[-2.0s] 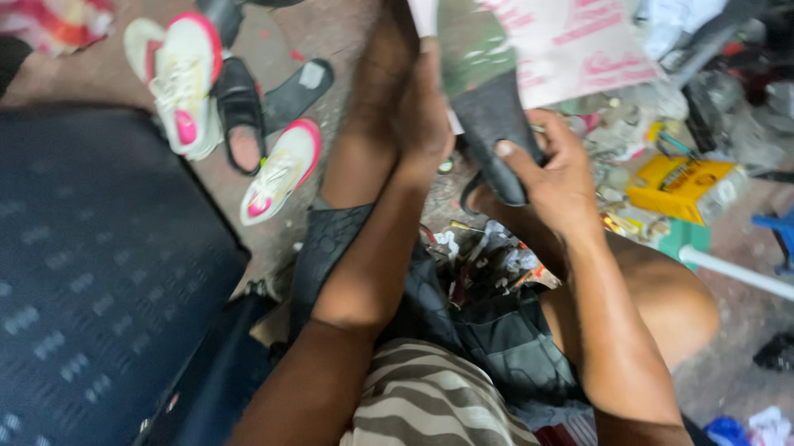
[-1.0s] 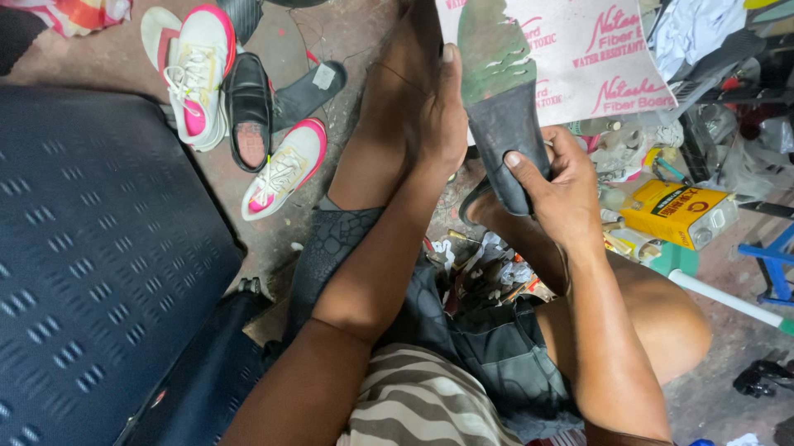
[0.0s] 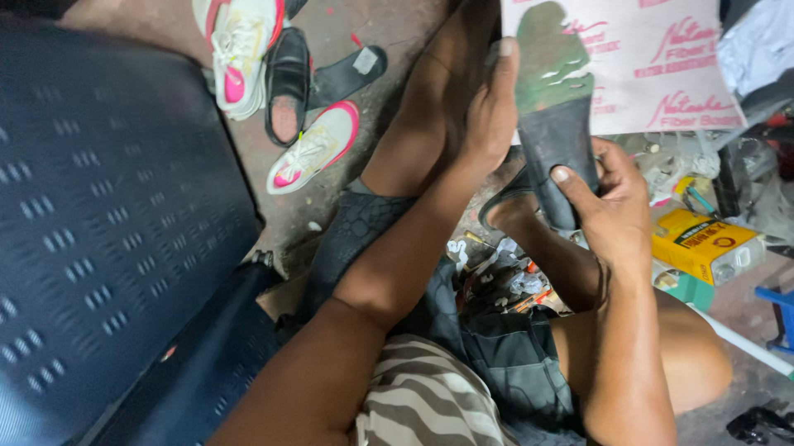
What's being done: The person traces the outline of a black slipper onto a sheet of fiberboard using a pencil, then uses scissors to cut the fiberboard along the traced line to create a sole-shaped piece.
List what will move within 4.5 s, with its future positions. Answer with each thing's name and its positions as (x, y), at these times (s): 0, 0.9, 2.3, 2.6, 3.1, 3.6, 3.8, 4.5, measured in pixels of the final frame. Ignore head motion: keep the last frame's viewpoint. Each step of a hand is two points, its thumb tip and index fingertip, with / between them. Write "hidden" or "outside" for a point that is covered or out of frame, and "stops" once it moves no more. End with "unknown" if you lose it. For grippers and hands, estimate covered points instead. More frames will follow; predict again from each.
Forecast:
black and green slipper sole: (555, 114) (555, 117) (548, 132) (545, 135) (545, 138) (546, 139) (547, 138) (553, 133)
pink printed fiberboard sheet: (614, 52) (617, 57) (607, 64) (601, 62) (600, 51) (600, 52) (604, 51) (608, 52)
left hand: (503, 52)/(516, 47) (511, 55)/(534, 51) (530, 84)/(543, 63) (516, 70)/(543, 66) (515, 74)/(533, 66) (515, 77)/(542, 75) (523, 82)/(550, 79) (542, 121)/(554, 79)
right hand: (556, 173)/(570, 144) (559, 169)/(567, 145) (551, 185)/(559, 158) (547, 188)/(556, 160) (543, 190)/(551, 161) (543, 191)/(551, 159) (545, 191)/(552, 159) (555, 190)/(559, 160)

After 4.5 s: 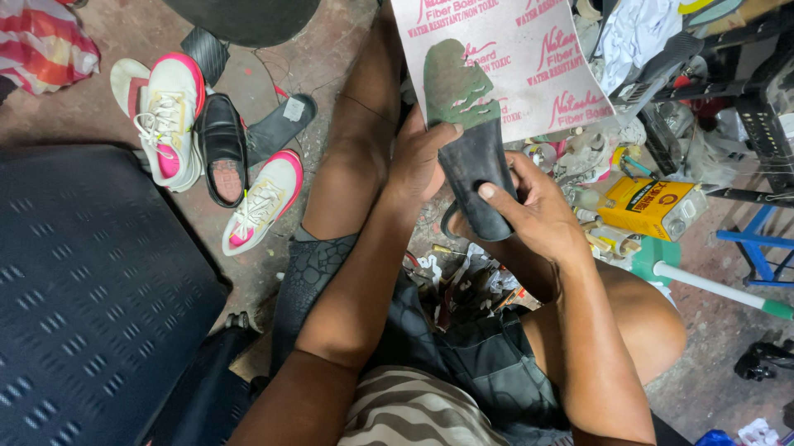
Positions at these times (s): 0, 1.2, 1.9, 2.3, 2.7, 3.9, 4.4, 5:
black and green slipper sole: (468, 136) (472, 144) (445, 148) (439, 142) (437, 146) (577, 308) (538, 322) (541, 327)
pink printed fiberboard sheet: (496, 52) (505, 64) (479, 48) (487, 53) (483, 60) (657, 235) (612, 253) (609, 268)
left hand: (456, 127)/(457, 85) (465, 141)/(469, 94) (438, 142)/(441, 86) (435, 143)/(443, 81) (434, 146)/(437, 86) (563, 306)/(598, 240) (528, 321)/(559, 269) (533, 320)/(559, 269)
right hand: (482, 190)/(481, 161) (622, 266)/(649, 245) (590, 386)/(597, 328) (587, 391)/(575, 327) (526, 249)/(536, 241) (746, 398)/(757, 386) (607, 331)/(625, 303) (633, 332)/(617, 327)

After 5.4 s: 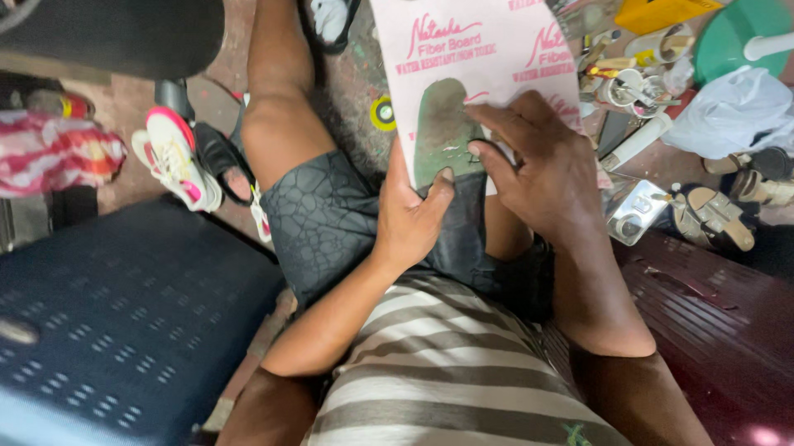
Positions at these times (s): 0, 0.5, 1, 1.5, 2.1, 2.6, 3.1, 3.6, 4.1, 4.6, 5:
black and green slipper sole: (450, 177) (453, 168) (454, 164) (454, 166) (453, 162) (456, 166) (456, 165) (454, 162) stops
pink printed fiberboard sheet: (478, 68) (494, 79) (491, 73) (488, 78) (490, 72) (489, 66) (490, 59) (489, 62) (501, 68) (511, 89) (516, 91)
thin yellowish pencil: hidden hidden hidden hidden (553, 136) (532, 118) (527, 119) (521, 120) (494, 151) (449, 166) (448, 166)
left hand: (445, 175)/(427, 117) (447, 181)/(442, 140) (461, 179)/(454, 148) (459, 178)/(456, 154) (459, 171)/(458, 154) (459, 174)/(461, 155) (462, 174)/(461, 154) (459, 171)/(458, 152) (460, 173)/(462, 156) (454, 180)/(453, 154) (455, 178)/(452, 152)
right hand: (476, 145)/(476, 109) (481, 133)/(475, 108) (475, 139)/(474, 102) (482, 126)/(474, 99) (531, 127)/(516, 140) (514, 108)/(498, 100) (528, 107)/(510, 94) (501, 115)/(487, 105) (465, 158)/(472, 148) (431, 178)/(436, 169) (431, 177)/(437, 172)

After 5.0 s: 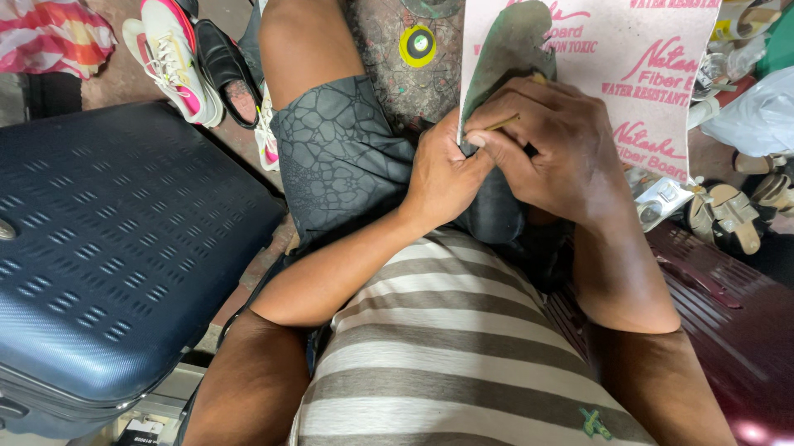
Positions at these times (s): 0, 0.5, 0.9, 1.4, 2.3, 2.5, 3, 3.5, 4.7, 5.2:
pink printed fiberboard sheet: (589, 47) (588, 46) (582, 38) (580, 17) (573, 0) outside outside outside stops
thin yellowish pencil: (499, 125) (501, 115) (507, 92) (517, 71) (533, 48) (618, 12) (546, 43) (540, 43) (552, 26) (560, 22)
left hand: (493, 142)/(496, 111) (494, 145)/(501, 104) (497, 139)/(496, 115) (500, 137)/(496, 121) stops
right hand: (476, 134)/(486, 130) (481, 115)/(488, 118) (491, 97)/(492, 100) (500, 74)/(501, 75) (516, 48)/(518, 46) (578, 11)/(572, 13) (514, 49)/(523, 37) (512, 44)/(517, 32) (528, 23)/(529, 13) (536, 16)/(540, 7)

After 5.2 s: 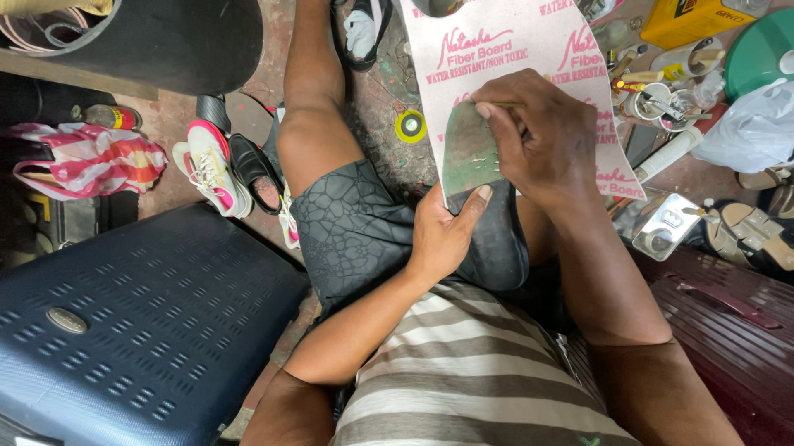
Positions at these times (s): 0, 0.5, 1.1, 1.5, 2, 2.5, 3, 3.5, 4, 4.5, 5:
thin yellowish pencil: (501, 103) (517, 93) (516, 109) (526, 114) (534, 116) (539, 125) (552, 136) (553, 145) (556, 170) (589, 141) (628, 109)
right hand: (481, 103)/(482, 96) (507, 93)/(501, 85) (509, 111)/(504, 106) (513, 111)/(509, 108) (524, 115)/(519, 115) (524, 125)/(525, 126) (536, 132)/(536, 135) (544, 139)/(541, 141) (547, 164)/(542, 166) (534, 204)/(535, 196) (711, 164)/(690, 179)

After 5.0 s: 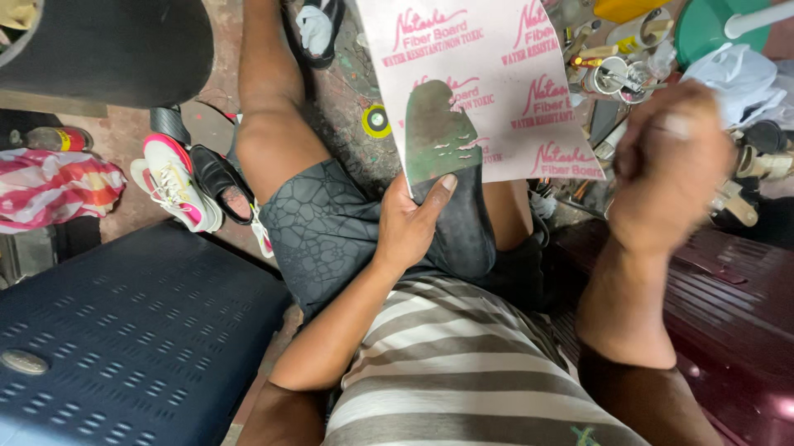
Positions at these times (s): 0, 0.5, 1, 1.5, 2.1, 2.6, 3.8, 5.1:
black and green slipper sole: (445, 175) (402, 180) (421, 122) (420, 113) (434, 107) (407, 94) (396, 118) (396, 118)
pink printed fiberboard sheet: (469, 64) outside outside outside outside outside outside (222, 19)
thin yellowish pencil: (578, 81) (616, 40) outside outside outside outside hidden hidden
left hand: (451, 180)/(451, 162) (398, 186)/(393, 154) (410, 114)/(405, 99) (415, 98)/(407, 87) (423, 109)/(411, 95) (406, 94)/(409, 100) (223, 52)/(240, 47) (231, 62)/(250, 75)
right hand: (661, 128)/(643, 145) (544, 52)/(594, 89) outside outside outside outside (619, 51)/(587, 68) (497, 143)/(498, 139)

